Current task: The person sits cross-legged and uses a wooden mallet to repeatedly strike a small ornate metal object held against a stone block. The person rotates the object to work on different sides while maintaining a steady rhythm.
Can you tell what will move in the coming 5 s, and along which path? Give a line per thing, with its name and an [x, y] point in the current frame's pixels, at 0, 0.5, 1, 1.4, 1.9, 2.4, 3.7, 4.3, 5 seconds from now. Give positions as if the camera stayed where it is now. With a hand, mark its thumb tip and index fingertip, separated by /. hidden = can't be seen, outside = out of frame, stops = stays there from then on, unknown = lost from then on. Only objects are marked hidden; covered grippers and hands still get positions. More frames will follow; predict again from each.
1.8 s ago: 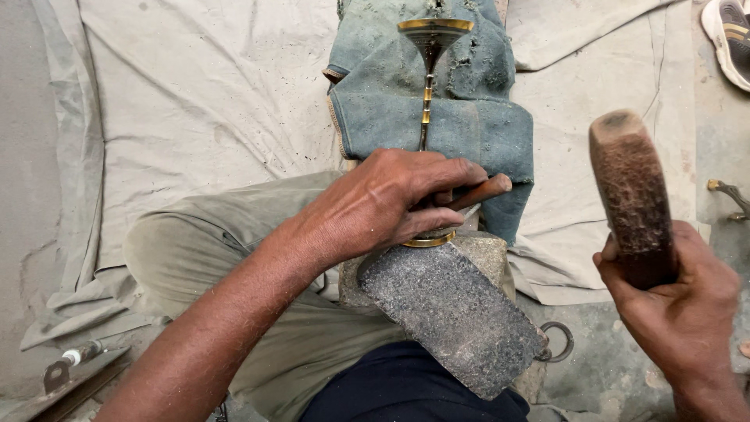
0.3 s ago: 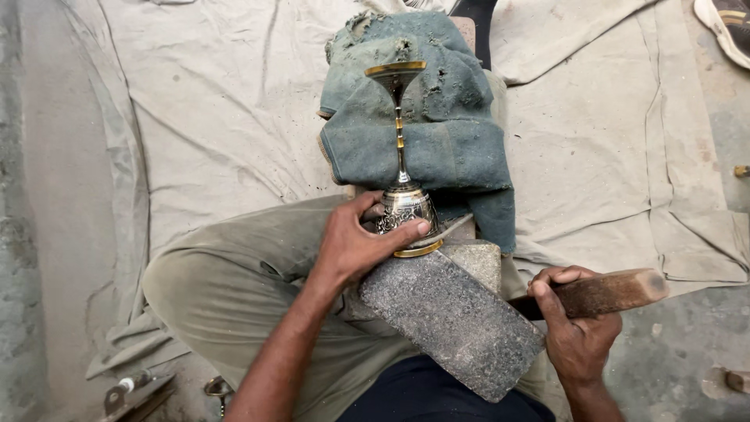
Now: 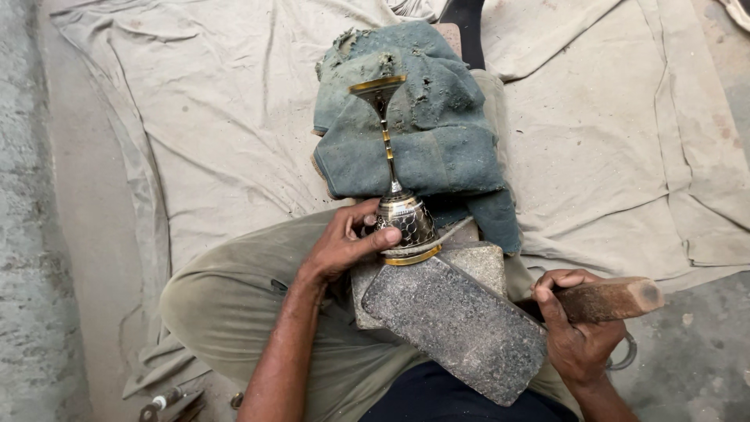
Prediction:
wooden mallet: [598, 301] [590, 308] [590, 293] [593, 287] [581, 269] [573, 252] [577, 187] [502, 190] [512, 153]
small brown chisel: hidden hidden [267, 266] [400, 298] [399, 282] hidden [419, 214] [427, 211] [433, 209]
left hand: [397, 237]/[403, 211] [375, 237]/[374, 208] [266, 269]/[268, 258] [414, 275]/[412, 250] [419, 257]/[416, 241] [341, 248]/[344, 227] [434, 236]/[420, 195] [437, 231]/[426, 194] [441, 230]/[438, 192]
right hand: [543, 291]/[561, 282] [538, 293]/[557, 284] [539, 285]/[558, 276] [547, 283]/[564, 272] [537, 266]/[556, 256] [529, 243]/[554, 228] [553, 275]/[564, 253] [588, 228]/[577, 191] [575, 214]/[575, 178]

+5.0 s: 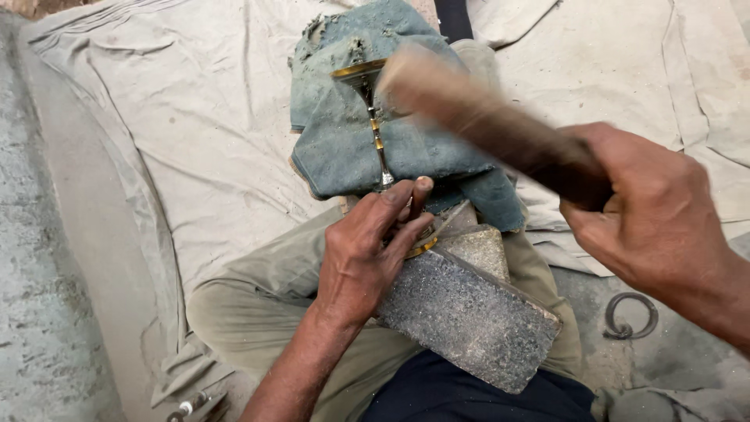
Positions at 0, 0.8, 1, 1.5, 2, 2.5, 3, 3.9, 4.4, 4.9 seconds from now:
wooden mallet: [498, 129] [527, 167] [529, 172] [587, 131] [682, 116] [503, 100] [536, 75] [612, 105] [590, 148] [587, 122]
small brown chisel: [418, 199] [427, 197] [429, 196] [431, 196] [400, 199] [400, 191] [410, 191] [423, 191] [416, 199] [407, 199]
left hand: [429, 220]/[420, 181] [430, 220]/[424, 176] [431, 219]/[425, 175] [434, 220]/[430, 179] [420, 216]/[407, 179] [418, 213]/[396, 169] [425, 216]/[407, 173] [430, 217]/[414, 177] [425, 218]/[415, 177] [421, 224]/[408, 175]
right hand: [571, 188]/[568, 149] [593, 204]/[590, 169] [598, 209]/[589, 177] [597, 207]/[602, 185] [585, 214]/[598, 190] [559, 163]/[560, 133] [551, 141]/[548, 117] [594, 192]/[607, 162] [611, 211]/[618, 178] [607, 209]/[614, 179]

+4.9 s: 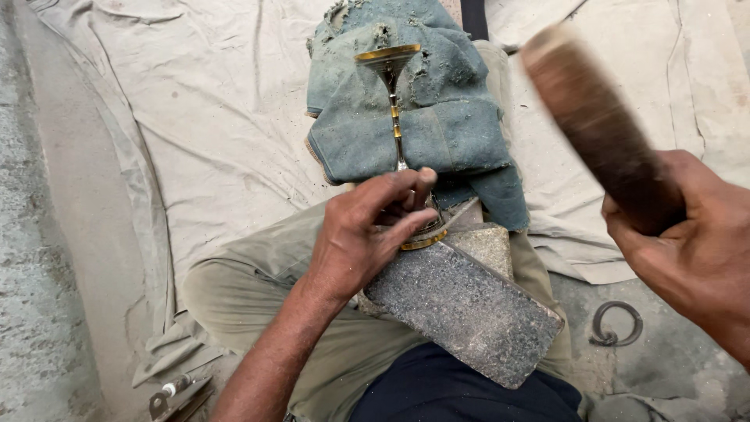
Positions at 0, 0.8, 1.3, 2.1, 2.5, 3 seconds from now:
wooden mallet: [601, 131] [662, 98] [567, 139] [684, 200] [559, 160] [541, 147]
right hand: [613, 217]/[622, 189] [596, 191]/[615, 155] [612, 204]/[604, 175] [609, 216]/[637, 152] [613, 217]/[609, 152] [594, 201]/[608, 143]

